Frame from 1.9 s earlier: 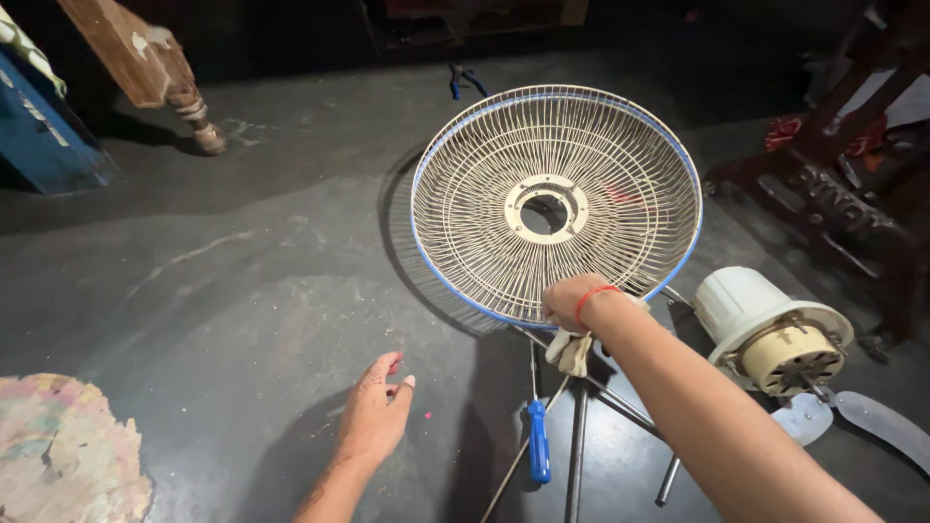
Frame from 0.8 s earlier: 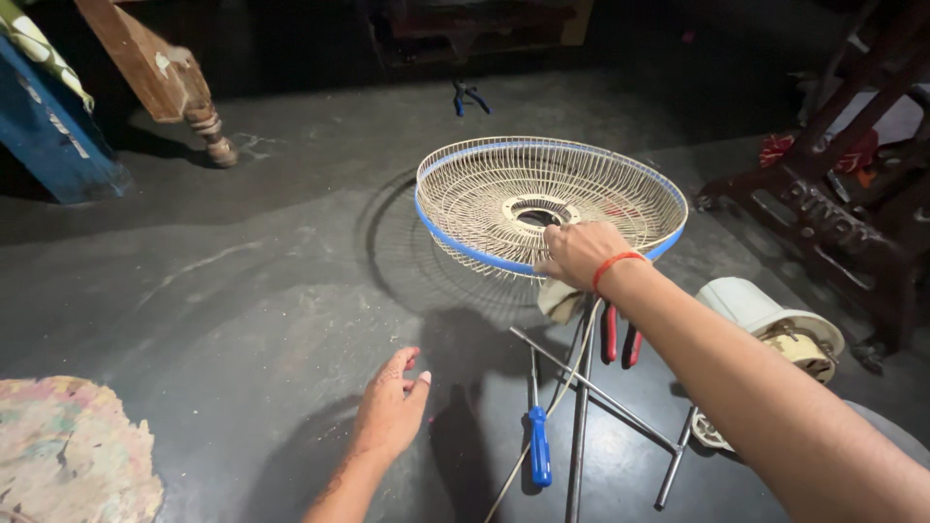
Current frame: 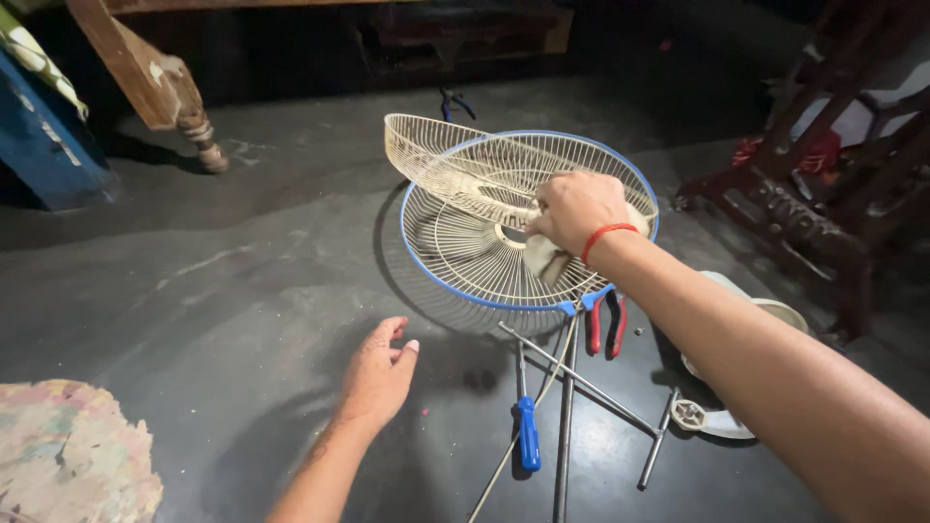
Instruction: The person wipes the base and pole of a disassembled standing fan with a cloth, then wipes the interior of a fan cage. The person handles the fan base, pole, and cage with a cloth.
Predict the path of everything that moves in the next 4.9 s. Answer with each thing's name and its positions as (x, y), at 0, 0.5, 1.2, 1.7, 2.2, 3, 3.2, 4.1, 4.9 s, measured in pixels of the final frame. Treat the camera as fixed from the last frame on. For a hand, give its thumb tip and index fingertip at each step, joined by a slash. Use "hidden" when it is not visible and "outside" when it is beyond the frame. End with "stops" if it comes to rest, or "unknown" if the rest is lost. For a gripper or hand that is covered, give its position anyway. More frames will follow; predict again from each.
cream wire fan cage: (509, 189) (388, 171) (260, 358) (306, 434) (316, 426) (319, 427) (315, 433) stops
off-white cleaning cloth: (548, 256) (455, 291) (360, 477) (339, 472) (273, 461) (227, 503) outside (293, 487) (299, 488)
left hand: (413, 343)/(402, 318) (265, 247)/(286, 257) (129, 448)/(149, 452) outside outside/(88, 500) outside/(99, 490) outside/(87, 492) outside outside
right hand: (528, 231)/(547, 213) (421, 256)/(452, 231) (298, 497)/(312, 475) (245, 472)/(295, 434) (297, 464)/(300, 413) outside/(234, 513) outside (343, 505)/(318, 489) (343, 504)/(329, 489)

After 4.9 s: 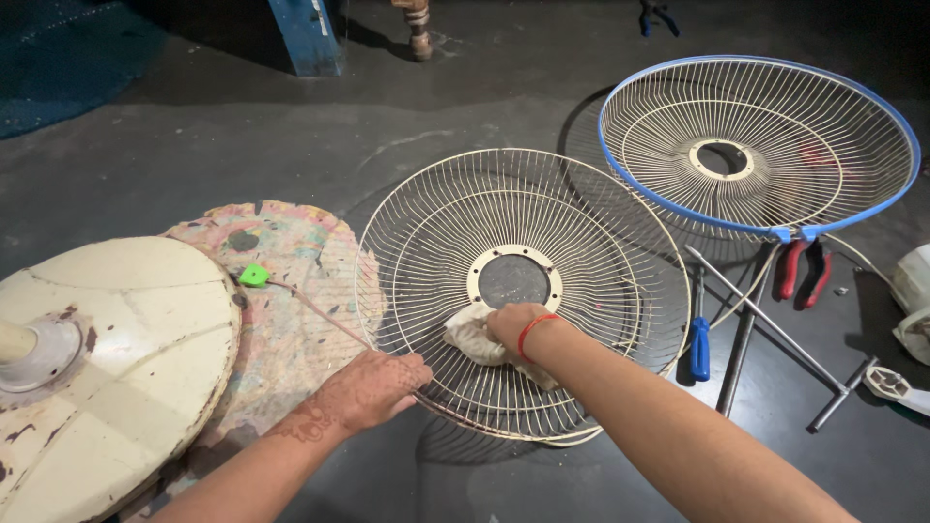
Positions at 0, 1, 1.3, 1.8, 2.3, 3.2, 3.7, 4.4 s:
left hand: (412, 404)/(423, 384) (410, 397)/(410, 401) (407, 401)/(409, 399) (404, 409)/(418, 395) (402, 404)/(414, 396) stops

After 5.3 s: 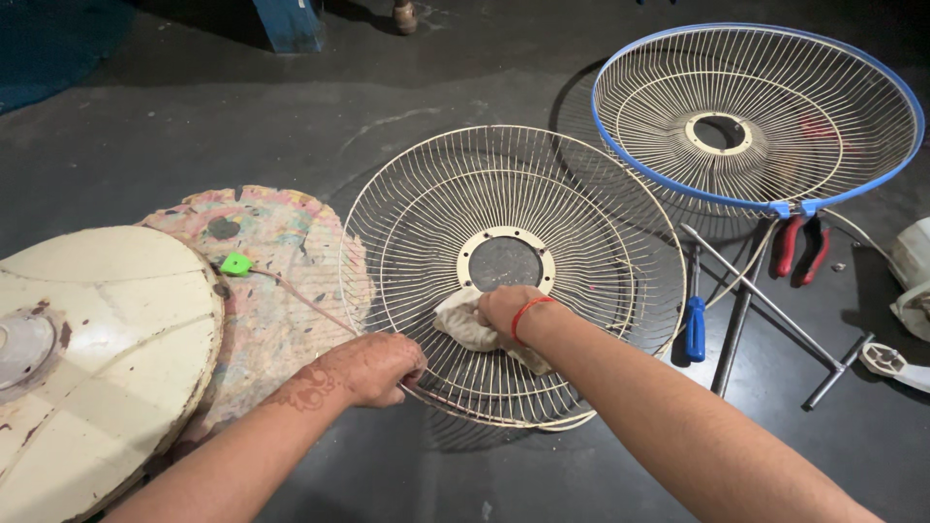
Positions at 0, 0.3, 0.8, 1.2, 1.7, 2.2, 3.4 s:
cream wire fan cage: (507, 267) (505, 269) (503, 268) (504, 269) (495, 273) (492, 270) (478, 250)
off-white cleaning cloth: (469, 320) (467, 321) (469, 319) (502, 360) (522, 283) (532, 312) (516, 253)
left hand: (396, 389)/(404, 382) (399, 391)/(404, 385) (400, 386)/(406, 383) (401, 383)/(406, 381) (398, 402)/(417, 380) (424, 344)/(420, 315) (354, 315)/(354, 321)
right hand: (504, 339)/(484, 323) (515, 350)/(485, 326) (509, 347)/(477, 318) (540, 362)/(507, 361) (541, 289)/(522, 264) (554, 315)/(531, 281) (545, 266)/(528, 247)

